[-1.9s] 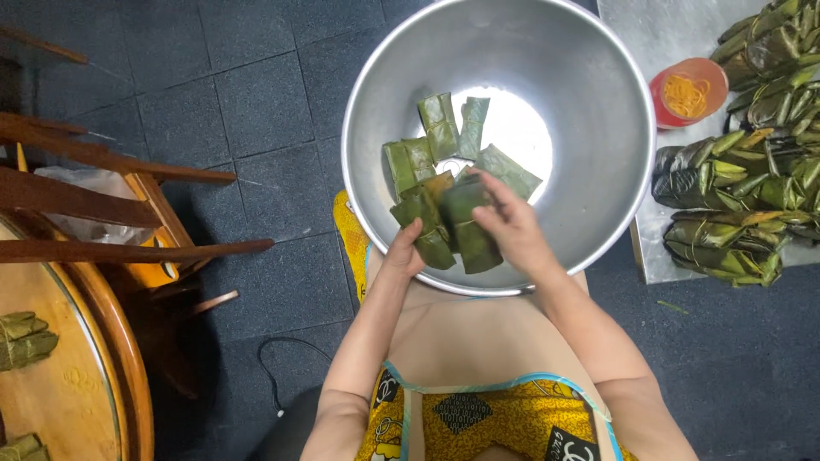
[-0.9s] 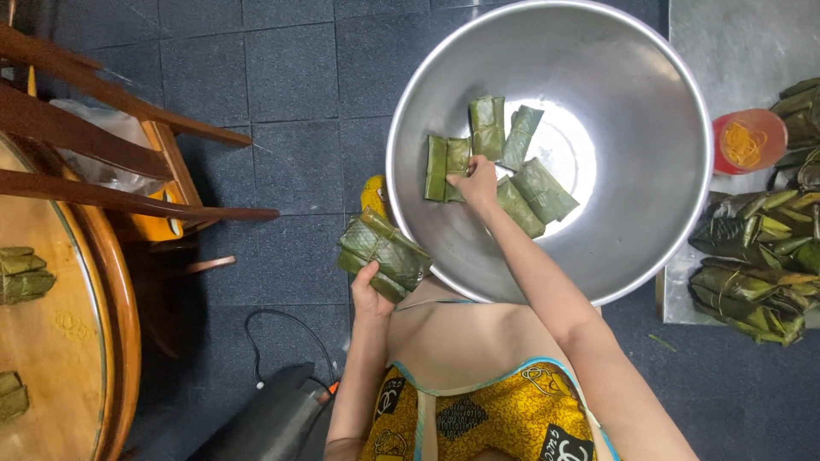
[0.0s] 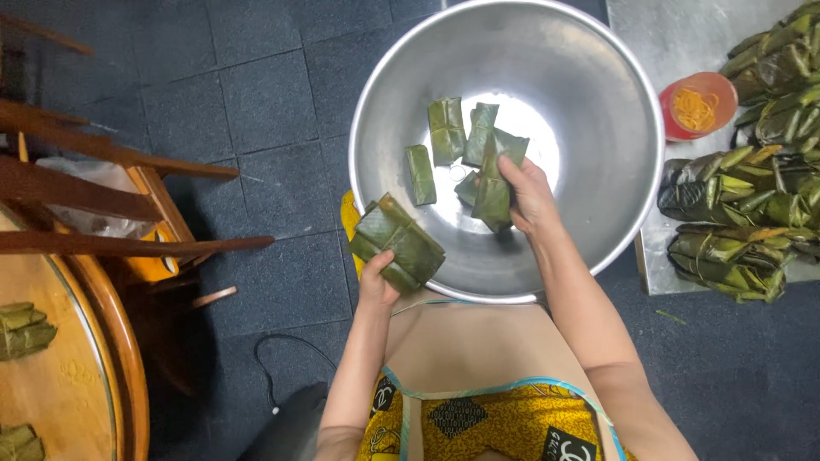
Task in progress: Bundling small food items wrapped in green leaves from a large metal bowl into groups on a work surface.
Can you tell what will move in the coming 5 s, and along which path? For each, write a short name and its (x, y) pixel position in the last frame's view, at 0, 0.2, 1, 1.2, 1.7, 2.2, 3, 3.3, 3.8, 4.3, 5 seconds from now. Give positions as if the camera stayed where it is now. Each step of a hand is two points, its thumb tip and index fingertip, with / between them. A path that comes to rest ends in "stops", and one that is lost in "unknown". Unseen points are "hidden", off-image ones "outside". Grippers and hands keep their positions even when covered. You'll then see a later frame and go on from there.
bundle of leaf-wrapped packets: (397, 243) (404, 233) (350, 265) (358, 260) (411, 226) (447, 220) (442, 219) (399, 222) (372, 254) (382, 243) (413, 238)
narrow green leaf packet: (420, 174) (420, 174) (420, 161) (440, 168) (464, 210) (457, 218) hidden hidden hidden hidden hidden
green leaf packet: (495, 183) (495, 183) (453, 215) stops
left hand: (389, 246)/(400, 224) (401, 236)/(406, 212) (339, 270)/(350, 247) (346, 263)/(360, 242) (410, 226)/(411, 207) (461, 238)/(455, 215) (463, 239)/(444, 211) (388, 219)/(401, 204) (352, 224)/(374, 189) (362, 242)/(384, 206) (403, 246)/(436, 222)
right hand: (495, 155)/(493, 154) (493, 188)/(494, 165) (419, 181)/(428, 160) (445, 167)/(444, 157) (467, 209)/(465, 197) (455, 223)/(460, 207) (395, 373)/(396, 367) (593, 222)/(582, 195) (458, 163)/(455, 170) (459, 183)/(457, 175) (471, 210)/(460, 187)

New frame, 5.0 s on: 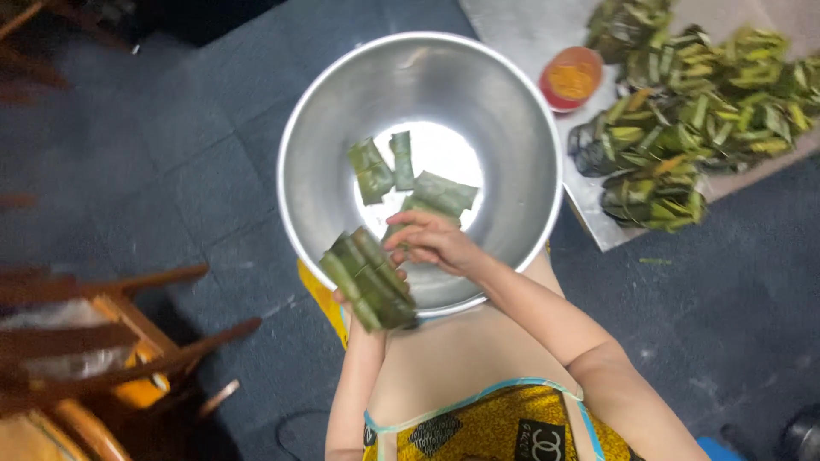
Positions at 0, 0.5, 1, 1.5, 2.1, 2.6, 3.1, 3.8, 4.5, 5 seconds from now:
bundle of leaf-wrapped packets: (368, 278) (365, 294) (414, 284) (430, 292) (431, 301) (410, 315) (408, 260) (403, 266) (393, 246) (393, 241)
yellow rubber band: hidden hidden (509, 148) (485, 170) (452, 256) hidden hidden hidden hidden hidden
left hand: (360, 289)/(384, 256) (379, 284)/(408, 256) (361, 317)/(384, 285) (411, 293)/(429, 261) (433, 316)/(440, 272) (438, 290)/(442, 266) (431, 288)/(385, 239) (425, 293)/(383, 241) (406, 269)/(387, 242) (412, 249)/(387, 262)
right hand: (405, 237)/(388, 219) (506, 197)/(481, 177) (503, 180)/(567, 132) (493, 175)/(516, 136) (489, 308)/(468, 181) (432, 332)/(366, 264) (443, 288)/(429, 211) (423, 294)/(420, 219) (444, 211)/(449, 180) (451, 203)/(456, 182)

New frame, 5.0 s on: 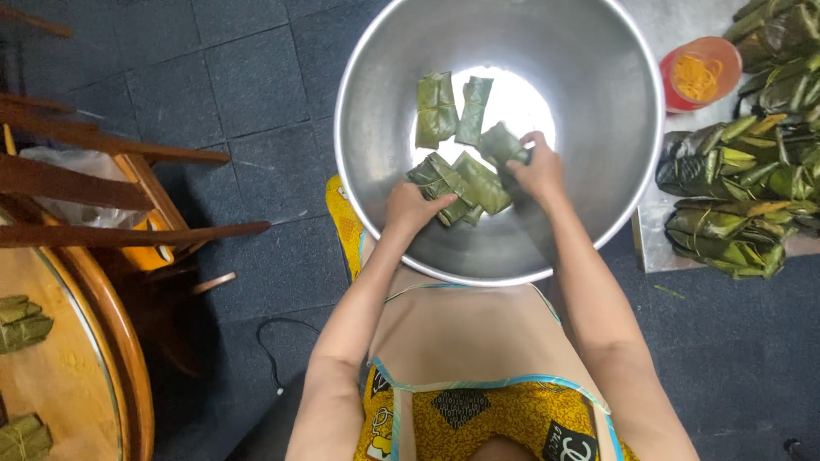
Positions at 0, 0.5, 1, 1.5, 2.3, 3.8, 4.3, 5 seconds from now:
wide green leaf packet: (504, 146) (458, 190) (454, 208) (447, 196) hidden hidden hidden hidden
olive green leaf packet: (483, 183) (483, 183) (483, 183) (483, 183) (483, 183) (482, 184) (493, 153) (484, 180)
left hand: (457, 200)/(425, 205) (424, 190)/(426, 183) (423, 188)/(419, 191) (430, 192)/(429, 195) (444, 194)/(442, 188) (468, 145)/(480, 147) (452, 162)/(447, 154) (443, 186)/(437, 190)
right hand: (511, 165)/(524, 143) (461, 217)/(463, 172) (475, 222)/(456, 191) (460, 219)/(455, 188) (438, 206)/(450, 189) (483, 172)/(479, 168) (496, 168)/(505, 137) (493, 203)/(491, 165)

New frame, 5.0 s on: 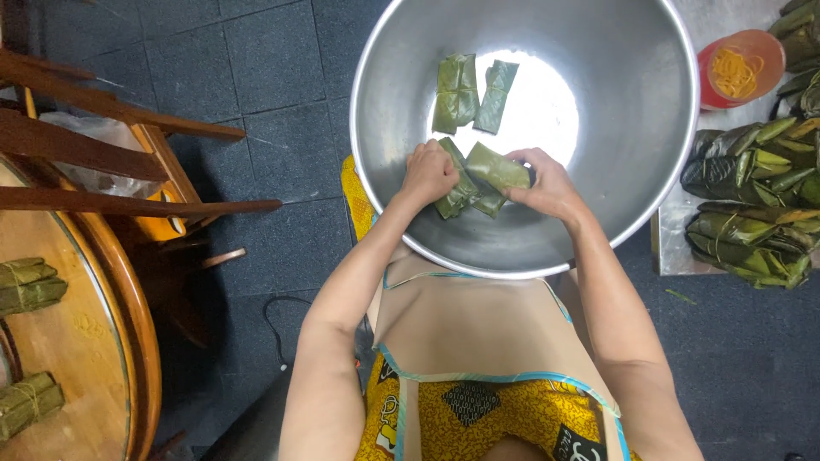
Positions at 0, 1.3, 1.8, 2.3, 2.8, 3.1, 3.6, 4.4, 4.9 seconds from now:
bundle of leaf-wrapped packets: (454, 179) (453, 178) (467, 200) (463, 202) (463, 197) (468, 197) (471, 194) (473, 182) (467, 183)
green leaf packet: (514, 158) (514, 158) (514, 158) (514, 158) (514, 158) (514, 158) (514, 158) (510, 166) (543, 155)
green leaf packet: hidden hidden (491, 180) (496, 164) (484, 196) (478, 184) hidden hidden hidden
left hand: (455, 173)/(448, 176) (459, 170)/(456, 171) (470, 165)/(460, 168) (462, 173)/(461, 171) (450, 167)/(448, 170) (462, 176)/(460, 183) (467, 181)/(466, 185) (476, 153)/(466, 135) (447, 200)/(438, 205)
right hand: (505, 193)/(506, 154) (453, 182)/(455, 149) (510, 191)/(513, 158) (522, 173)/(530, 140) (493, 212)/(487, 184) (477, 197)/(478, 172) (465, 198)/(466, 168) (512, 186)/(519, 165) (542, 167)/(545, 137)

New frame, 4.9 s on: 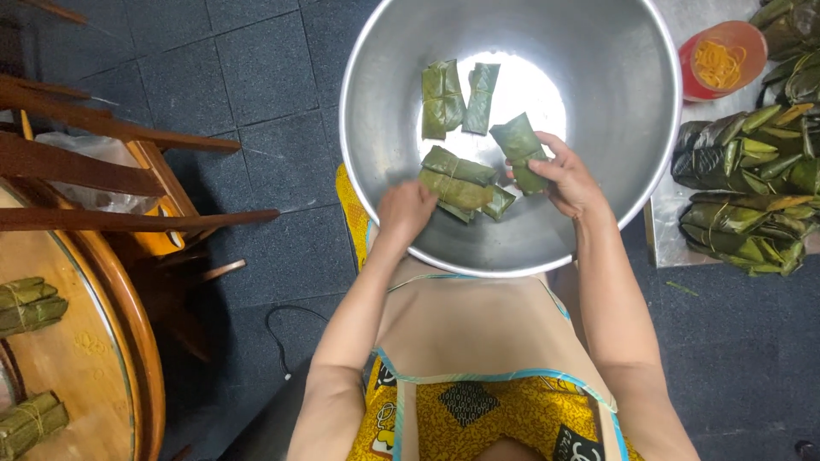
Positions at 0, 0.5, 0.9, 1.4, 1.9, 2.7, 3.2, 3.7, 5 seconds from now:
bundle of leaf-wrapped packets: (456, 183) (488, 139) (487, 142) (487, 139) (506, 126) (509, 115) (502, 118) (507, 127) (481, 145)
green leaf packet: (497, 201) (497, 201) (497, 201) (497, 201) (497, 201) (497, 201) (497, 201) (497, 201) (519, 164)
green leaf packet: (521, 151) (535, 148) (526, 150) (524, 143) (525, 126) (511, 110) hidden hidden hidden
left hand: (437, 201)/(428, 206) (444, 171)/(447, 160) (478, 164)/(474, 157) (474, 169)/(469, 166) (502, 135)/(498, 133) (495, 140)/(495, 136) (501, 145)/(504, 136) (496, 118)/(475, 102) (460, 149)/(459, 157)
right hand: (528, 164)/(529, 134) (541, 154)/(554, 125) (555, 138)/(548, 125) (546, 140)/(545, 123) (535, 148)/(546, 117) (512, 146)/(516, 124) (495, 135)/(511, 110) (519, 164)/(546, 115) (502, 191)/(534, 127)

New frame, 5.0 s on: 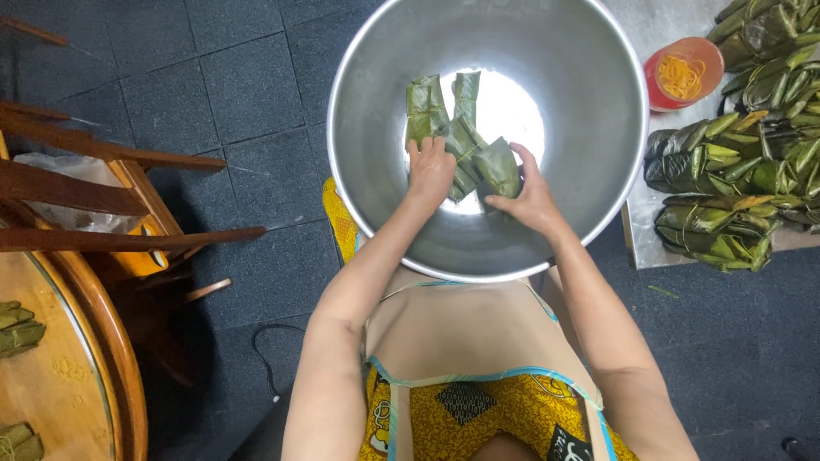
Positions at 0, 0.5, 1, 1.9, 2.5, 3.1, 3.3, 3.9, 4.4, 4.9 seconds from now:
bundle of leaf-wrapped packets: (464, 156) (464, 156) (472, 155) (448, 161) (473, 164) (473, 170) (473, 166) (458, 176) (462, 177) (465, 192)
green leaf packet: (497, 169) (464, 170) hidden hidden hidden hidden hidden hidden hidden hidden
left hand: (444, 161)/(443, 168) (449, 164)/(451, 166) (450, 174)/(454, 168) (451, 173)/(415, 149) (456, 199)/(458, 139) (478, 204)/(465, 145) (484, 195)/(466, 136) (395, 154)/(451, 145) (401, 163)/(450, 152) (410, 170)/(454, 159)
right hand: (485, 198)/(512, 137) (484, 201)/(479, 164) (457, 185)/(462, 154) (452, 188)/(470, 124) (478, 205)/(473, 132) (480, 206)/(463, 140) (480, 197)/(477, 132) (535, 191)/(573, 127) (510, 207)/(533, 173) (510, 215)/(518, 189)

